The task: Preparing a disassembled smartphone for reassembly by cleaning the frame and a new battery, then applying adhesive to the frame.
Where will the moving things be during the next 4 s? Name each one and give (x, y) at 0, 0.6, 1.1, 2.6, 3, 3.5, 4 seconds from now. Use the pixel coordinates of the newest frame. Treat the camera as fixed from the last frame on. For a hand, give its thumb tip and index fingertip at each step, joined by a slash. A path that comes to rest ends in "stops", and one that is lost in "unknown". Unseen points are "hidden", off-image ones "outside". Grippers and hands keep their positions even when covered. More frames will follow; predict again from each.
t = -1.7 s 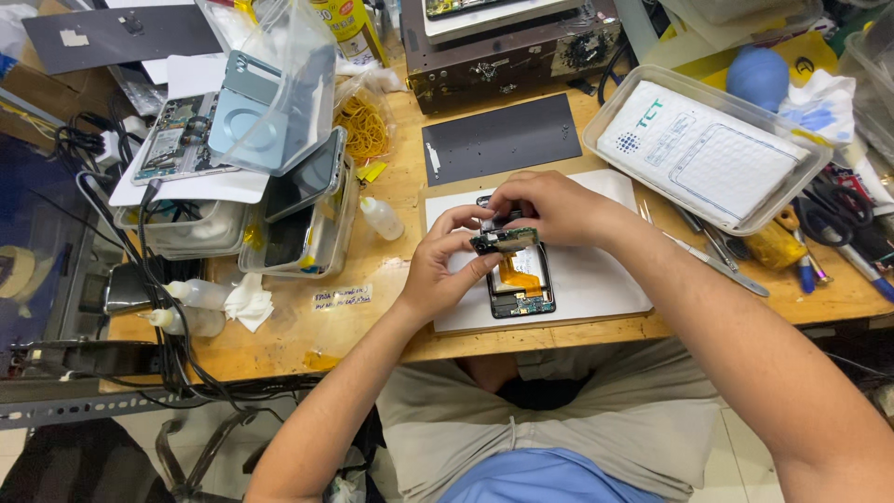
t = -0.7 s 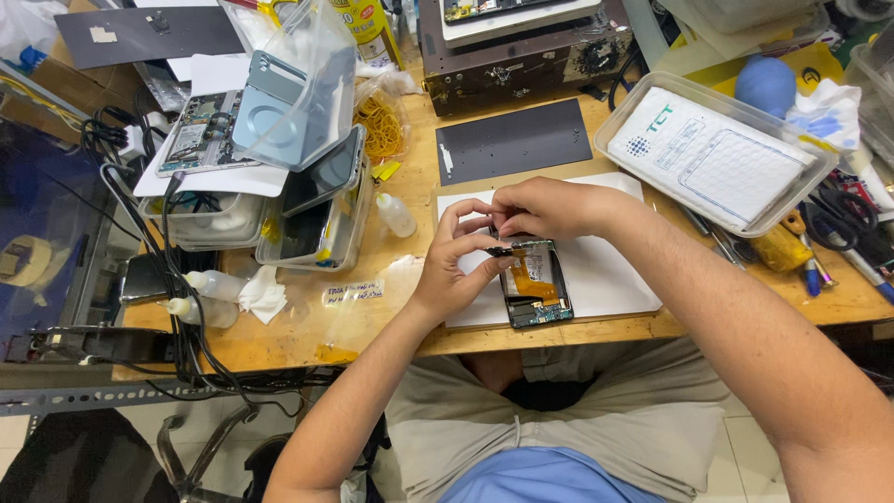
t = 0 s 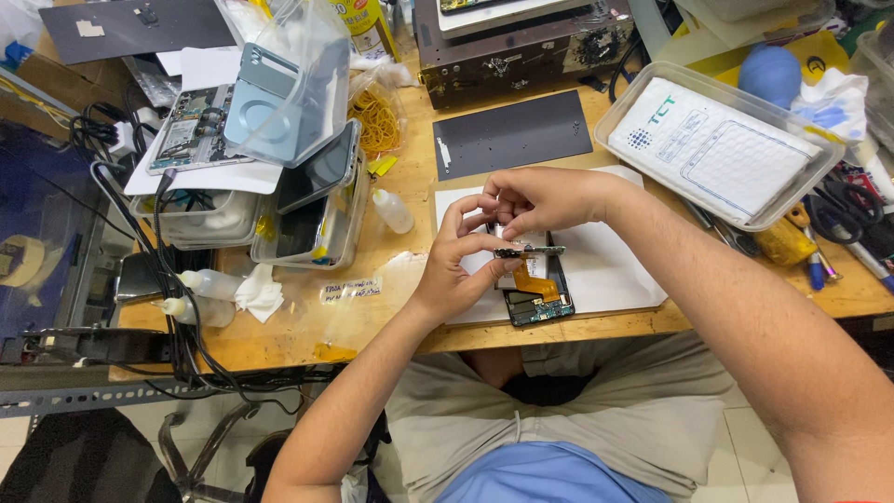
opened smartphone with orange flex cable: (532, 268) (528, 261) (531, 258) (480, 256) (474, 250) stops
silver phone battery: (529, 251) (563, 144) (613, 192) (570, 266) (560, 252) (561, 255) (570, 266)
left hand: (518, 259)/(518, 244) (513, 253)/(515, 245) (516, 227)/(494, 239) (482, 311)/(445, 256) (536, 252)/(541, 250) (534, 275)/(547, 249) (557, 242)/(569, 233)
right hand: (505, 239)/(492, 217) (584, 123)/(563, 96) (635, 154)/(629, 128) (591, 246)/(580, 228) (568, 282)/(571, 229) (575, 279)/(578, 220) (597, 276)/(592, 272)

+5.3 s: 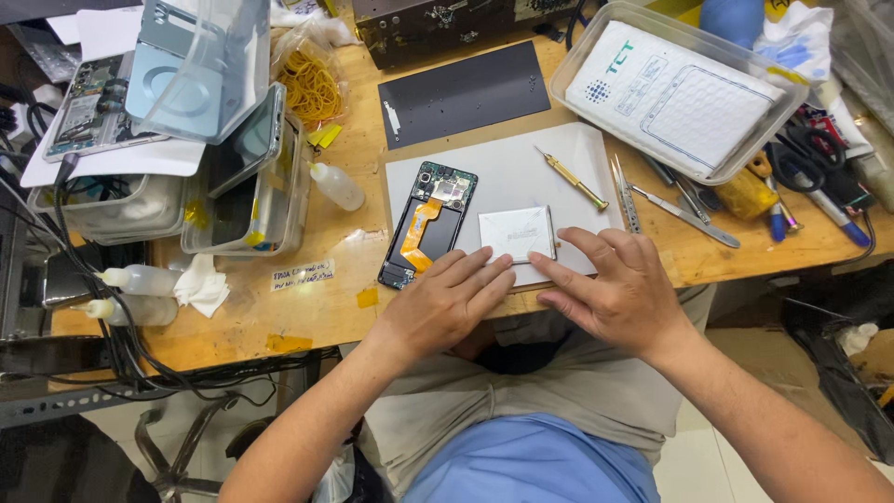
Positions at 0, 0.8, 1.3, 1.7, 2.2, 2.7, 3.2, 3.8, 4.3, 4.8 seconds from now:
silver phone battery: (517, 235) (521, 236) (531, 238) (534, 238) (525, 241) (533, 243) (537, 243) (538, 233) (535, 235) (547, 237)
thin metal rod with yellow tape tip: hidden hidden (675, 187) (678, 202) (678, 186) (745, 228) (561, 229) (562, 213) (552, 213) (555, 207)
left hand: (492, 296)/(518, 271) (510, 268)/(500, 216) (526, 270)/(498, 234) (527, 268)/(497, 234) (530, 271)/(488, 239) (535, 275)/(505, 235) (550, 284)/(505, 222) (566, 274)/(503, 186) (518, 262)/(537, 170) (503, 217)/(514, 209)
right hand: (540, 293)/(535, 259) (700, 233)/(703, 228) (691, 208)/(699, 212) (714, 213)/(721, 217) (696, 205)/(702, 210) (764, 254)/(772, 249) (594, 236)/(588, 237) (593, 226)/(587, 223) (582, 219)/(577, 221) (577, 205)/(570, 210)

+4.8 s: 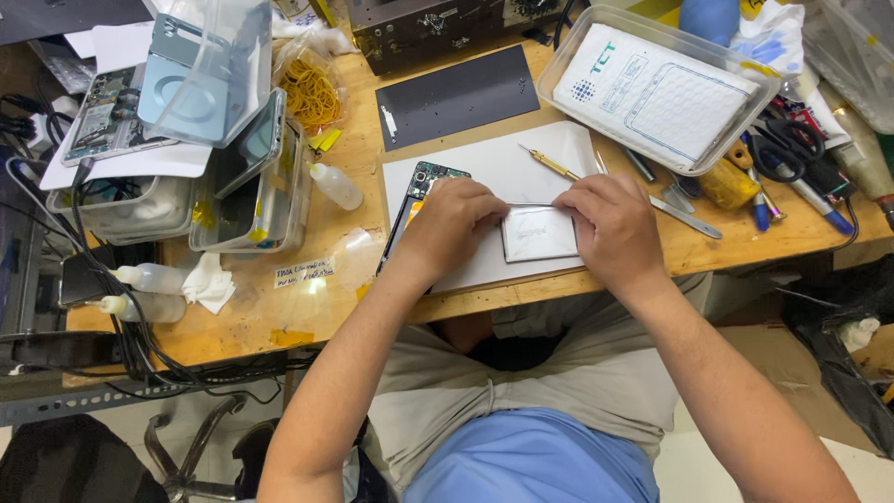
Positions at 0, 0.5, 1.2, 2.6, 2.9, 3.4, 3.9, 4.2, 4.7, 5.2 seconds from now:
thin metal rod with yellow tape tip: (548, 205) (547, 209) (546, 210) (578, 167) (588, 155) (585, 168) (587, 170) (587, 170) (593, 172) (563, 239)
left hand: (496, 215)/(507, 207) (525, 252)/(520, 211) (524, 251)/(514, 215) (530, 270)/(526, 192) (529, 267)/(535, 190) (525, 243)/(526, 189) (535, 215)/(505, 171) (508, 217)/(478, 171) (521, 280)/(506, 192) (527, 261)/(500, 189)
right hand: (566, 202)/(560, 207) (576, 198)/(560, 208) (575, 202)/(553, 211) (617, 185)/(600, 168) (618, 190)/(603, 179) (598, 213)/(598, 196) (562, 231)/(553, 228) (580, 219)/(573, 217) (622, 208)/(640, 201) (610, 240)/(615, 242)

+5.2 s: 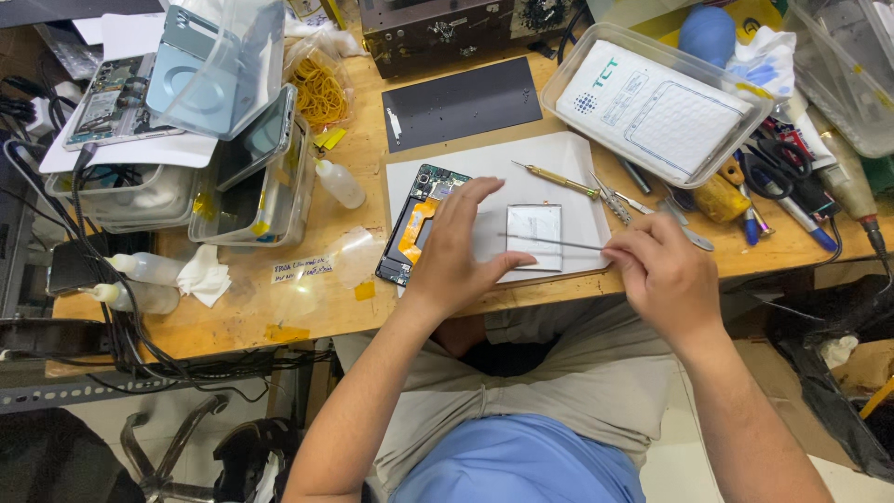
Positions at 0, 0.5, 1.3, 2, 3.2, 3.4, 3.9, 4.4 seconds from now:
thin metal rod with yellow tape tip: (562, 243) (553, 259) (541, 235) (537, 238) (624, 227) (624, 227) hidden hidden
left hand: (528, 261)/(505, 189) (512, 258)/(516, 253) (530, 270)/(513, 182) (528, 267)/(507, 180) (533, 262)/(517, 217) (537, 264)/(515, 214) (533, 275)/(522, 216) (509, 207)/(518, 206)
right hand: (608, 245)/(612, 247) (578, 258)/(574, 256) (575, 234)/(562, 244) (574, 227)/(563, 240) (680, 226)/(672, 217) (640, 218)/(641, 206) (564, 225)/(569, 219) (559, 201)/(541, 204)

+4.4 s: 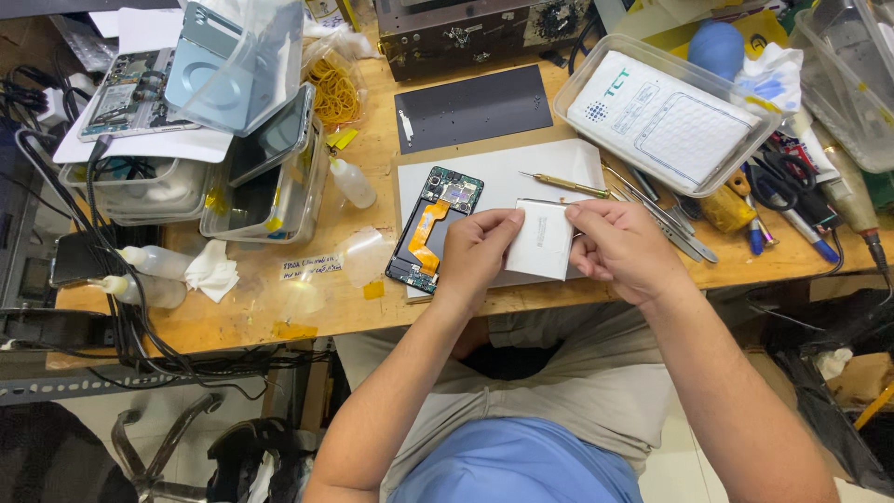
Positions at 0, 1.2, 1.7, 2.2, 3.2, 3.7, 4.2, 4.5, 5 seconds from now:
silver phone battery: (539, 239) (537, 247) (539, 245) (548, 234) (542, 234) (517, 236) stops
white tissue wipe: (211, 270) (211, 270) (211, 270) (211, 270) (211, 270) (211, 270) (213, 263) (226, 293) (231, 298)
left hand: (520, 212)/(527, 211) (520, 215)/(523, 208) (516, 215)/(525, 213) (534, 239)/(528, 217) (531, 259)/(515, 223) (328, 293)/(335, 308) (211, 285)/(216, 284) (209, 312)/(196, 296) (204, 325)/(191, 288)
right hand: (569, 207)/(550, 210) (574, 220)/(563, 225) (576, 213)/(565, 226) (575, 202)/(572, 219) (564, 216)/(566, 215) (574, 212)/(580, 196) (487, 254)/(485, 249) (312, 292)/(295, 276) (259, 285)/(251, 277)

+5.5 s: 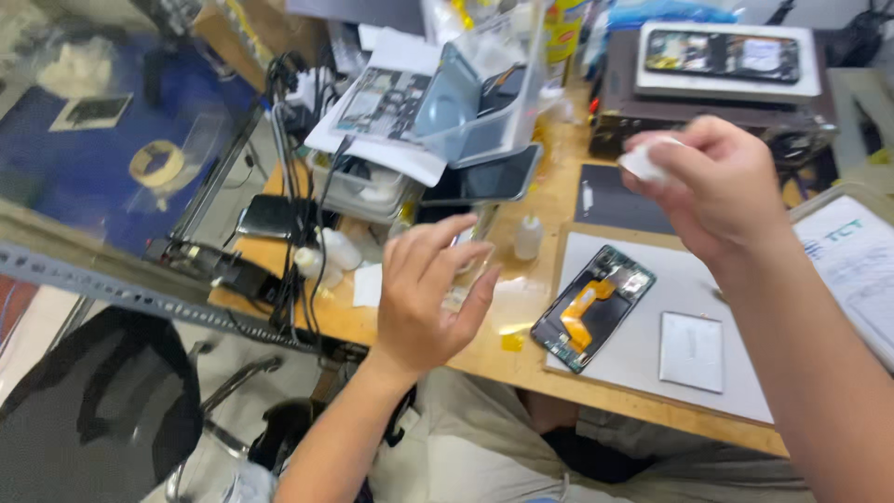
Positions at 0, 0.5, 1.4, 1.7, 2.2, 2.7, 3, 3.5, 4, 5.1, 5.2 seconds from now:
white tissue wipe: (647, 159) outside outside outside (684, 358) (674, 363) (677, 374) (712, 348) (715, 372) (687, 318) (684, 322)
left hand: (491, 263)/(483, 245) (559, 24)/(543, 29) (569, 33)/(554, 22) (605, 46)/(611, 42) (662, 391)/(665, 387) (650, 407)/(664, 402) (648, 405)/(667, 396) (681, 404)/(681, 375) stops
right hand: (649, 149)/(673, 157) outside outside outside (696, 363)/(683, 354) (681, 368)/(682, 346) (686, 385)/(688, 364) (717, 360)/(723, 342) (723, 380)/(729, 366) (702, 324)/(705, 306) (697, 331)/(700, 313)

